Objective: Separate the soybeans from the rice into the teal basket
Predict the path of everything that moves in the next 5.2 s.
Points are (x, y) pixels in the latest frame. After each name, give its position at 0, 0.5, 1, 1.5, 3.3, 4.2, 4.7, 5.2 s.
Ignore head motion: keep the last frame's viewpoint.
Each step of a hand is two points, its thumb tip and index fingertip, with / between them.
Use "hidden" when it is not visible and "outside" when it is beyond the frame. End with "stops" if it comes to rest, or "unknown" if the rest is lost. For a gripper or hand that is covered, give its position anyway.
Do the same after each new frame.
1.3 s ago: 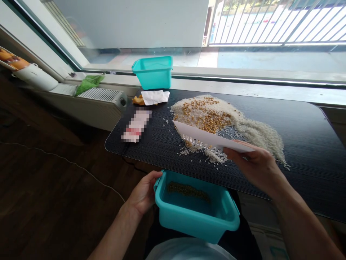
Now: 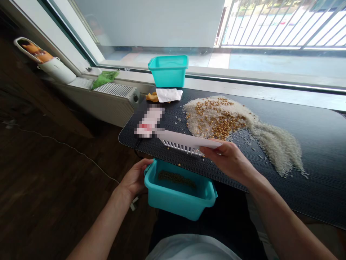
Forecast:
teal plastic basket: (180, 189) (188, 193) (210, 208) (209, 208) (210, 208) (228, 215) (238, 220) (239, 223)
white slotted plastic scraper: (187, 142) (202, 161) (244, 159) (241, 157) (251, 168) (277, 161) (254, 156) (270, 168)
left hand: (155, 162)/(157, 163) (161, 165)/(158, 168) (176, 171)/(177, 175) (175, 171)/(174, 175) (176, 171)/(174, 174) unknown
right hand: (202, 149)/(201, 154) (222, 170)/(219, 173) (260, 177)/(260, 182) (259, 172)/(260, 179) (269, 184)/(269, 187) (295, 181)/(284, 176) (278, 172)/(266, 169) (295, 187)/(281, 182)

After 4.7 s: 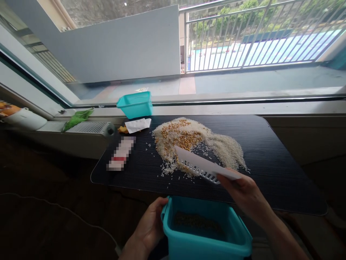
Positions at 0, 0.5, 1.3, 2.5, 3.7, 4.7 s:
teal plastic basket: (205, 230) (207, 233) (201, 235) (197, 234) (203, 235) hidden
white slotted plastic scraper: (203, 165) (215, 173) (207, 171) (204, 184) (244, 157) (239, 151)
left hand: (170, 198)/(171, 200) (170, 199)/(172, 201) (165, 199)/(168, 200) (163, 198)/(164, 200) (169, 199)/(167, 203) unknown
right hand: (218, 175)/(214, 174) (229, 185)/(225, 182) (222, 184)/(219, 183) (221, 195)/(217, 191) (247, 171)/(247, 173) (243, 164)/(242, 165)

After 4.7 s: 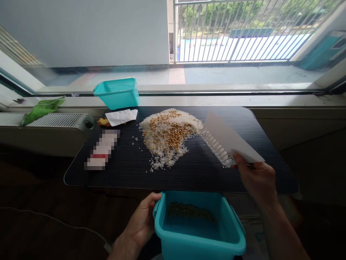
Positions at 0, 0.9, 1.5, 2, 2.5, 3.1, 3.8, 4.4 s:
teal plastic basket: hidden (196, 221) (195, 222) (195, 220) (194, 219) (195, 219) (197, 220) (217, 223)
white slotted plastic scraper: (229, 141) (193, 144) (192, 151) (163, 136) (163, 141) (174, 151) (198, 162) (205, 158)
right hand: (233, 154)/(231, 155) (205, 151)/(202, 147) (205, 159)/(201, 157) (180, 137)/(174, 136) (177, 139)/(173, 139) (189, 149)/(182, 148) (214, 162)/(206, 160) (218, 158)/(212, 155)

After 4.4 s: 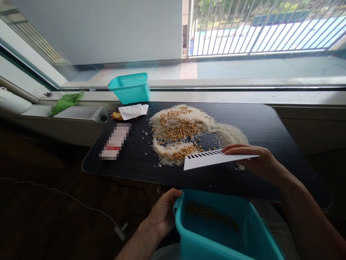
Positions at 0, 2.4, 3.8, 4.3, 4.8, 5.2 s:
teal plastic basket: (226, 227) (174, 223) (203, 229) (203, 224) (190, 215) (187, 217)
white slotted plastic scraper: (216, 158) (210, 176) (237, 148) (235, 160) (232, 174) (220, 183)
left hand: (183, 191)/(185, 194) (144, 185)/(130, 194) (168, 191)/(166, 195) (168, 189)/(168, 194) (159, 189)/(155, 198) (155, 191)/(154, 198)
right hand: (231, 159)/(224, 155) (220, 190)/(220, 184) (252, 160)/(248, 154) unknown

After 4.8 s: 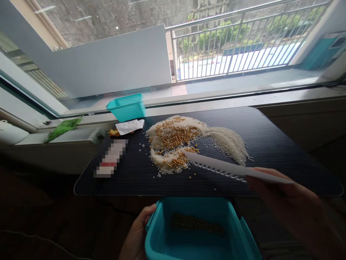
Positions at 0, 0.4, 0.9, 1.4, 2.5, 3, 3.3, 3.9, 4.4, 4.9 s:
teal plastic basket: (199, 231) (196, 233) (202, 227) (205, 225) (202, 220) (200, 218) (201, 218) (205, 224) (209, 232) (209, 235)
white slotted plastic scraper: (232, 170) (223, 181) (247, 168) (215, 163) (218, 149) (187, 140) (202, 139) (219, 160) (249, 171) (240, 182)
left hand: (160, 205)/(156, 215) (156, 207)/(155, 215) (163, 205)/(165, 210) (166, 203)/(168, 209) (162, 205)/(168, 200) (163, 203)/(170, 200) (165, 203)/(170, 203) (167, 202)/(169, 206) (167, 203)/(165, 211) (166, 202)/(165, 209)
right hand: (248, 177)/(244, 172) (241, 185)/(240, 180) (263, 178)/(267, 174) (230, 171)/(231, 173) (227, 165)/(223, 158) (196, 152)/(192, 151) (214, 156)/(207, 149) (236, 171)/(227, 164) (266, 184)/(269, 189) (259, 188)/(256, 183)

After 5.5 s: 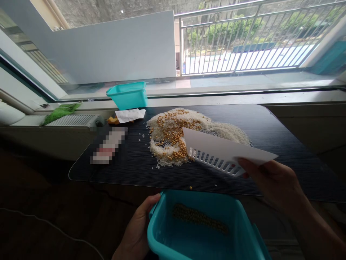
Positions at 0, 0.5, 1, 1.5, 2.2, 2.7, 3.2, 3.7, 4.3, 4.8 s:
teal plastic basket: (205, 228) (204, 225) (204, 224) (205, 224) (208, 230) stops
white slotted plastic scraper: (223, 152) (204, 141) (198, 146) (195, 136) (247, 144) (252, 167) (245, 169) (231, 180) (242, 158) (216, 153)
right hand: (238, 160)/(238, 163) (217, 147)/(218, 153) (216, 150)/(217, 155) (210, 137)/(210, 140) (260, 150)/(266, 159) (271, 175)/(271, 175) (263, 178)/(266, 179) (253, 184)/(253, 183) (257, 167)/(260, 169) (233, 158)/(237, 163)

